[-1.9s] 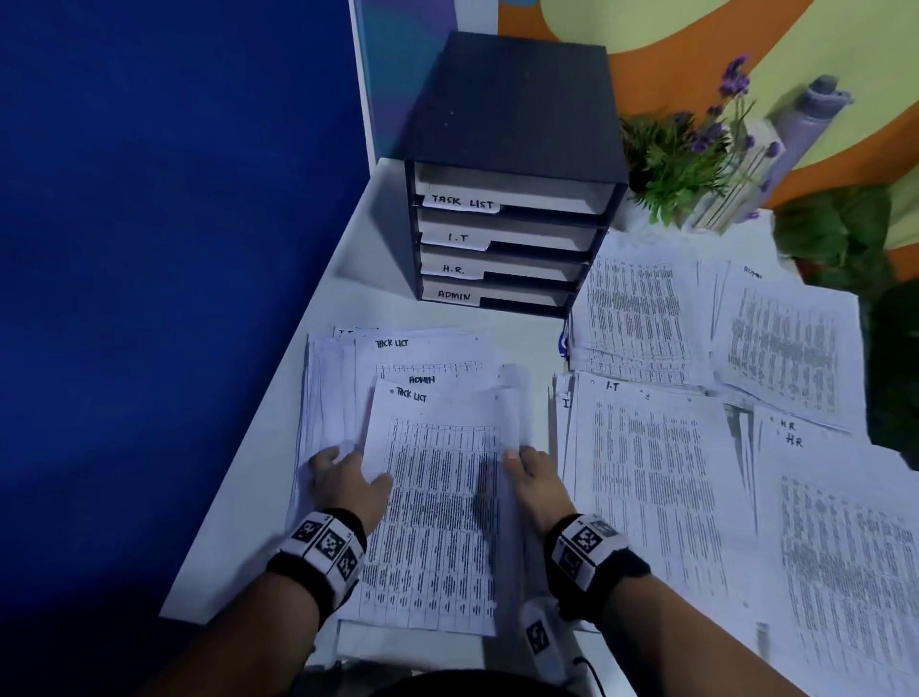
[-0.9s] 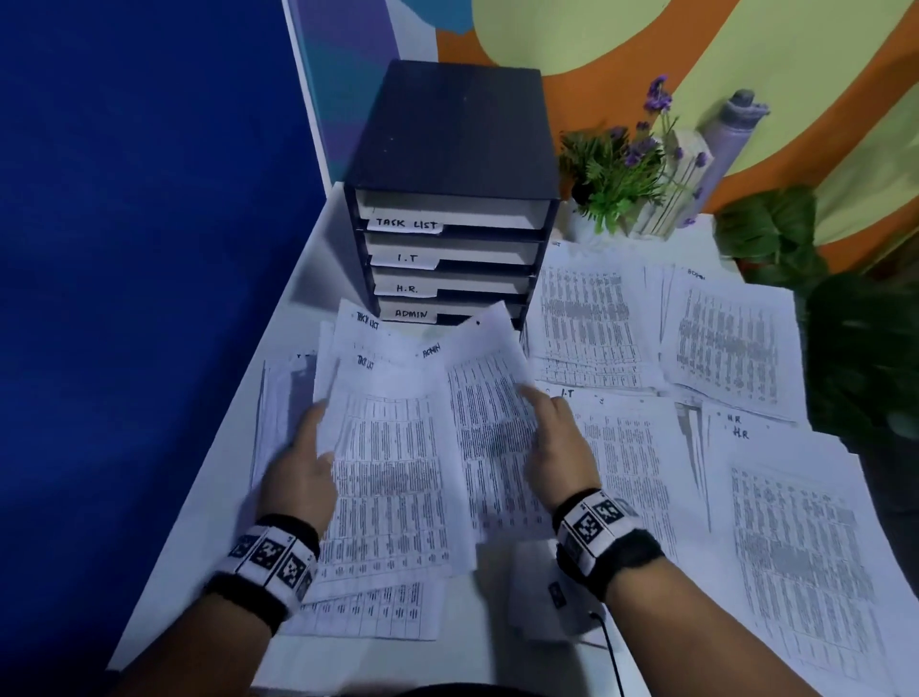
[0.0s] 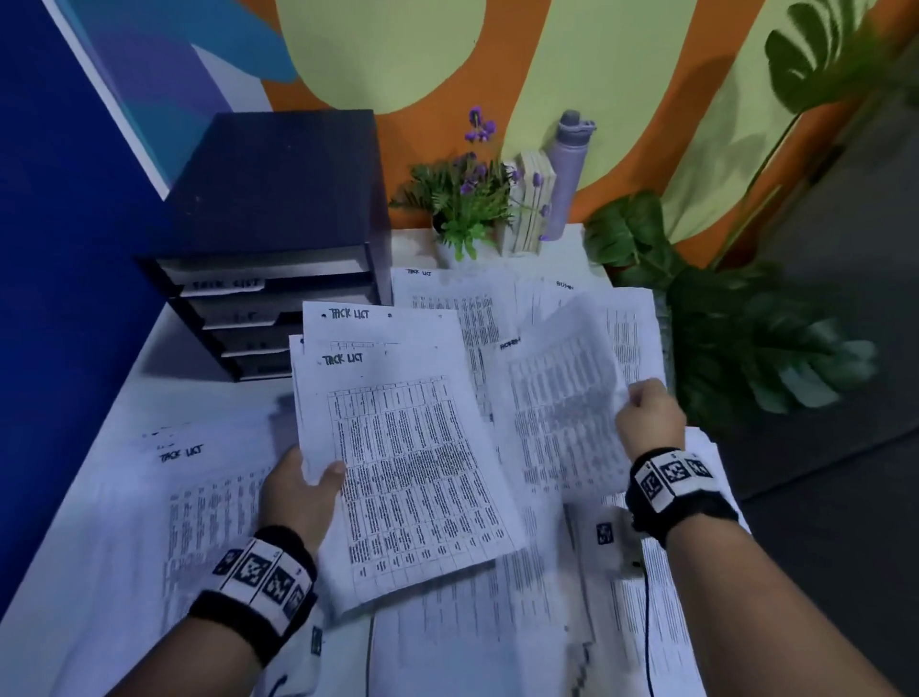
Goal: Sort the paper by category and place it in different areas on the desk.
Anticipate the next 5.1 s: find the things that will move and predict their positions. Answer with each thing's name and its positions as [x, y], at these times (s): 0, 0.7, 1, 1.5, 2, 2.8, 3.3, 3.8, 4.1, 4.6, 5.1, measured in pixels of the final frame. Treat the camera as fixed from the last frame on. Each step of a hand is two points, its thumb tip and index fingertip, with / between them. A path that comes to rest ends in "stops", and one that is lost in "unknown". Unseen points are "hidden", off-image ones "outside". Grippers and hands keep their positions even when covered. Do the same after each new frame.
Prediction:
printed sheets marked Task List: [409, 463] [442, 465] [449, 465] [458, 496] [443, 537] [428, 433] [429, 442] [486, 336] [452, 339] stops
printed sheet marked Admin: [563, 402] [594, 347] stops
printed sheets marked Task List: [201, 525] [201, 525] [201, 525] [201, 525] [201, 525] [201, 525] [201, 525] [201, 525] [201, 525] [248, 552] [248, 569]
left hand: [336, 462]/[331, 451] [391, 455]/[371, 451] [398, 445]/[370, 440] [339, 508]/[314, 460] [347, 527]/[338, 538] [341, 470]/[308, 421] [353, 483]/[342, 452] [244, 529]/[236, 496] [191, 584]/[148, 561] [223, 601]/[189, 553] [184, 577]/[179, 568]
right hand: [638, 403]/[632, 395] [647, 365]/[645, 332] [519, 417]/[528, 408] [534, 467]/[531, 454] [522, 500]/[522, 516] [504, 424]/[512, 407] [509, 486]/[513, 453] [548, 367]/[558, 338] [449, 418]/[444, 401] [322, 530]/[340, 528] [359, 527]/[348, 528]

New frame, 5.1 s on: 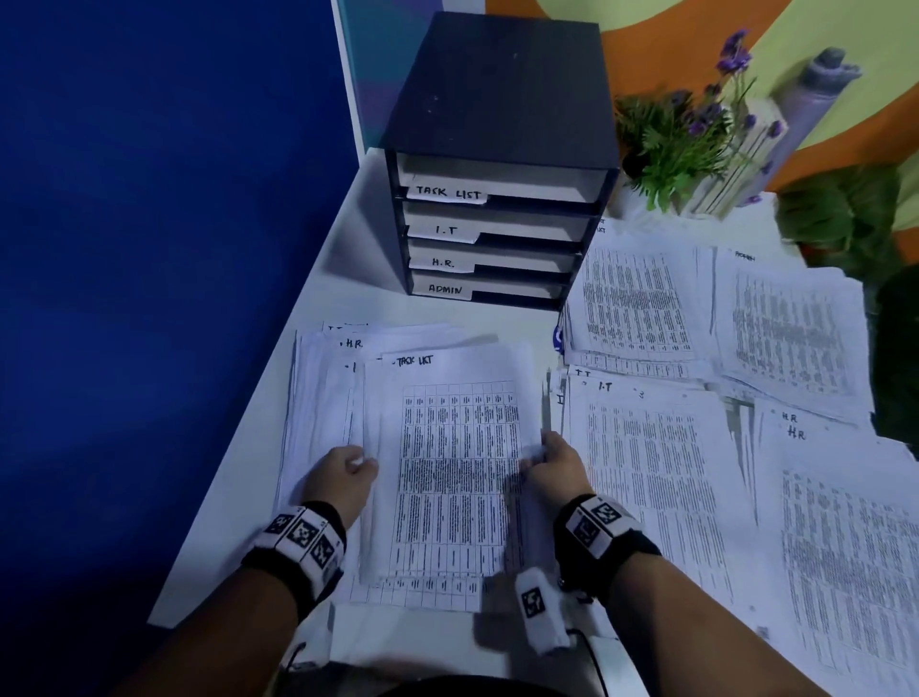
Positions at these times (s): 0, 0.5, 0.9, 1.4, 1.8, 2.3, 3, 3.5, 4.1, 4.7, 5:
printed sheets marked Task List: [452, 467] [445, 464] [460, 470] [468, 483] [466, 489] [498, 457] [600, 428] [617, 397] [699, 367] [635, 298] [635, 298]
printed sheet marked H.R.: hidden hidden hidden [344, 404] [361, 409] [399, 397] [518, 347] [536, 315] [584, 391] [589, 352] [705, 385]
left hand: [372, 460]/[361, 451] [372, 447]/[363, 450] [368, 460]/[364, 442] [339, 439]/[332, 421] [350, 443]/[345, 409] [424, 405]/[422, 406] [533, 393]/[521, 415] [553, 380]/[555, 401] [543, 398]/[553, 371] [524, 371]/[564, 354] [625, 379]/[664, 349]
right hand: [533, 456]/[524, 454] [532, 468]/[527, 468] [532, 456]/[544, 457] [544, 464]/[542, 456] [544, 454]/[555, 457] [572, 421]/[585, 406] [690, 431]/[686, 430] [710, 421]/[704, 425] [783, 405]/[789, 397] [694, 347]/[688, 326] [739, 380]/[760, 356]

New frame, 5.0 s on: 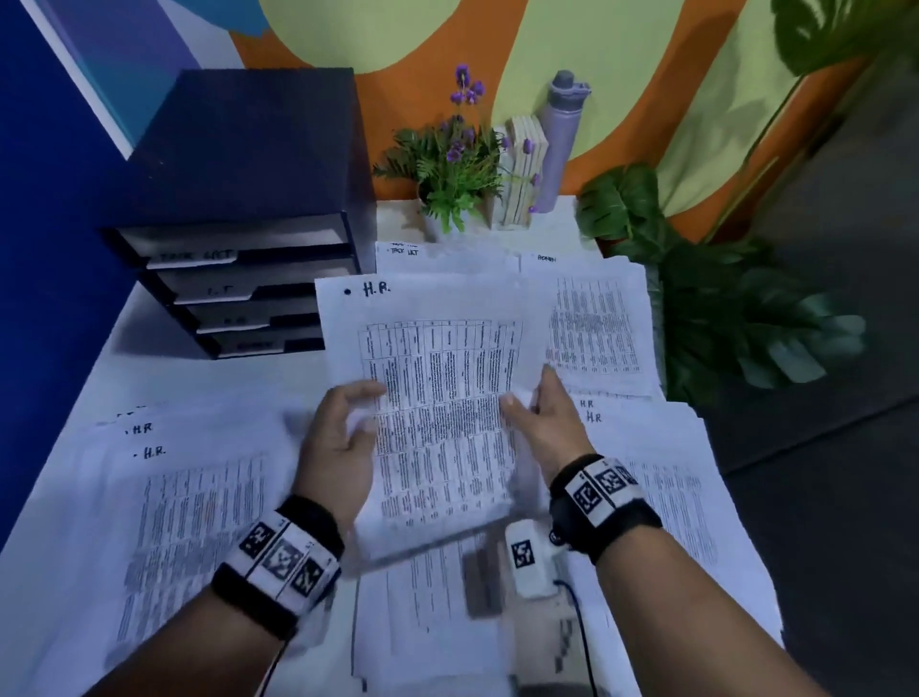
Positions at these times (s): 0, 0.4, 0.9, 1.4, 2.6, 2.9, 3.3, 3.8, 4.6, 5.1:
printed sheet marked H.R.: [438, 410] [624, 501] [623, 512] [612, 511] stops
stack of printed sheets marked H.R.: [187, 532] [187, 532] [187, 532] [187, 532] [274, 563] [302, 550] [328, 527] [324, 526] [333, 542] [324, 554]
left hand: [372, 418]/[385, 386] [443, 523]/[400, 460] [408, 540]/[394, 488] [382, 531]/[374, 483] [173, 589]/[122, 544] [143, 579]/[123, 545] [177, 551]/[179, 559] [186, 562]/[180, 552] [195, 562]/[209, 534] [164, 601]/[129, 540]
right hand: [493, 391]/[525, 360] [693, 498]/[704, 454] [659, 528]/[670, 473] [625, 495]/[636, 453] [286, 530]/[309, 513] [321, 507]/[327, 514] [359, 496]/[350, 489] [359, 492]/[352, 499] [354, 499]/[359, 470] [359, 521]/[358, 526]

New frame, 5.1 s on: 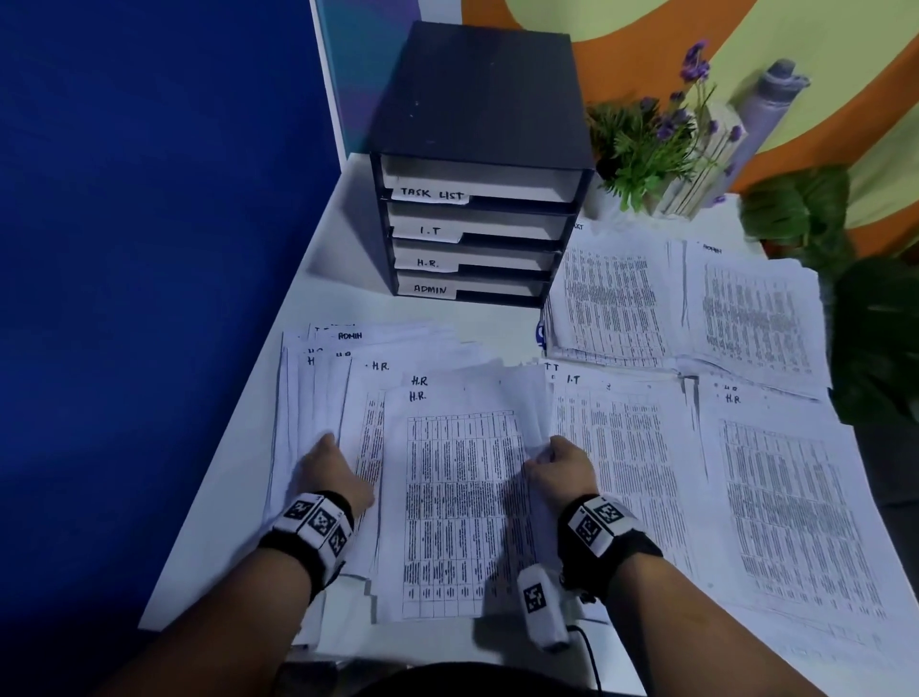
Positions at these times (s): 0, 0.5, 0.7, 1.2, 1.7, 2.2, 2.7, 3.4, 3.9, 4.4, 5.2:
stack of printed sheets marked H.R.: [459, 492] [457, 491] [445, 505] [448, 500] [457, 480] [458, 471] [409, 331] [517, 358] [717, 449] [778, 496] [796, 501]
left hand: [361, 494]/[329, 436] [365, 465]/[342, 447] [368, 477]/[348, 476] [356, 457]/[359, 459] [341, 432]/[349, 428] [350, 425]/[354, 419] [314, 331]/[305, 327] [440, 383]/[443, 363] [606, 460]/[617, 432] [612, 544]/[624, 473] [408, 449]/[378, 417]
right hand: [535, 463]/[544, 466] [527, 453]/[522, 456] [518, 459]/[509, 461] [514, 458]/[511, 456] [524, 452]/[525, 435] [530, 445]/[538, 418] [501, 371]/[559, 299] [611, 403]/[625, 348] [846, 486]/[833, 462] [760, 513]/[748, 451] [585, 456]/[574, 455]

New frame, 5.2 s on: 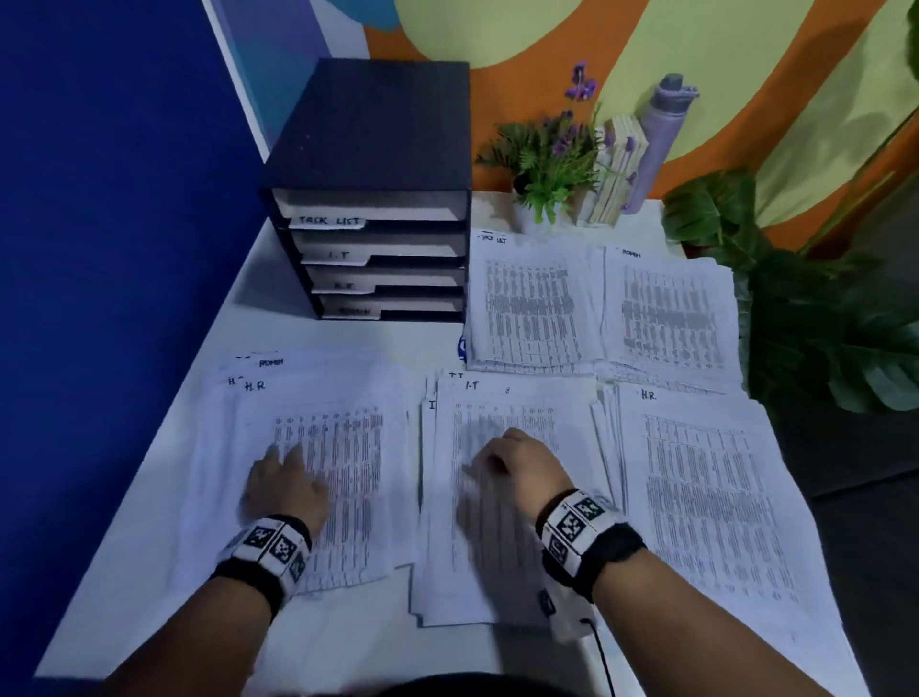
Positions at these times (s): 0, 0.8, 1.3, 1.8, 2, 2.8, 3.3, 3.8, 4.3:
printed sheet marked H.R.: [323, 474] [338, 493] [347, 494] [324, 452] [372, 444] [708, 500] [739, 498] stops
printed sheets marked Admin: hidden [266, 430] [271, 428] [225, 378] [280, 373] [493, 440] [521, 452] [515, 428] [504, 402]
left hand: [320, 472]/[293, 443] [274, 491]/[254, 455] [262, 476]/[248, 458] [235, 451]/[234, 430] [279, 436]/[280, 419] [442, 432]/[416, 414] [439, 408]/[444, 409] [424, 429]/[413, 385] [424, 416]/[418, 422]
right hand: [484, 466]/[477, 466] [387, 447]/[393, 421] [421, 452]/[414, 441] [403, 411]/[414, 419] [440, 402]/[451, 408] [782, 470]/[796, 448] [592, 428]/[594, 408] [580, 412]/[579, 400] [546, 419]/[556, 415]

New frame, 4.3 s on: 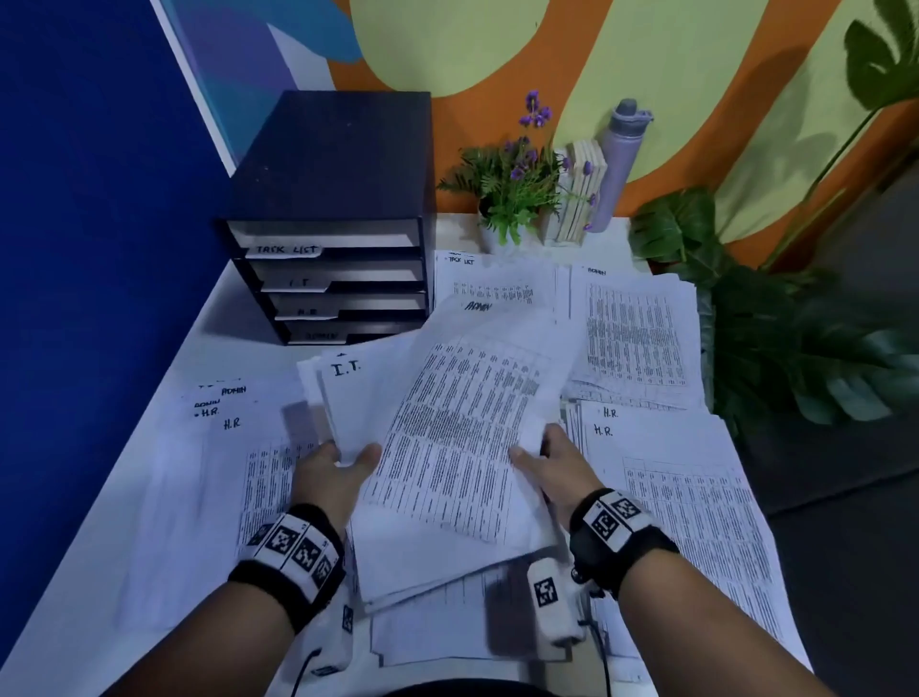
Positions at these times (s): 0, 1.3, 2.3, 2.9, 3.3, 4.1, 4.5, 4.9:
printed sheets marked Admin: [467, 424] [613, 332] stops
blank sheets marked I.T.: [362, 402] [450, 456] [395, 484] [374, 548] [464, 518] [508, 434] stops
printed sheets marked I.T.: hidden [319, 390] [253, 427] [267, 375] [237, 385] [385, 482] [399, 507] [399, 517]
left hand: [377, 443]/[372, 449] [380, 446]/[369, 443] [292, 468]/[286, 462] [235, 448]/[250, 427] [189, 415]/[189, 396] [312, 479]/[314, 485] [310, 498]/[305, 497] [304, 524]/[297, 513]
right hand: [501, 442]/[515, 437] [573, 364]/[579, 341] [502, 448]/[509, 447] [448, 485]/[437, 462] [530, 458]/[552, 427] [457, 456]/[464, 436] [479, 482]/[489, 474] [493, 497]/[485, 497]

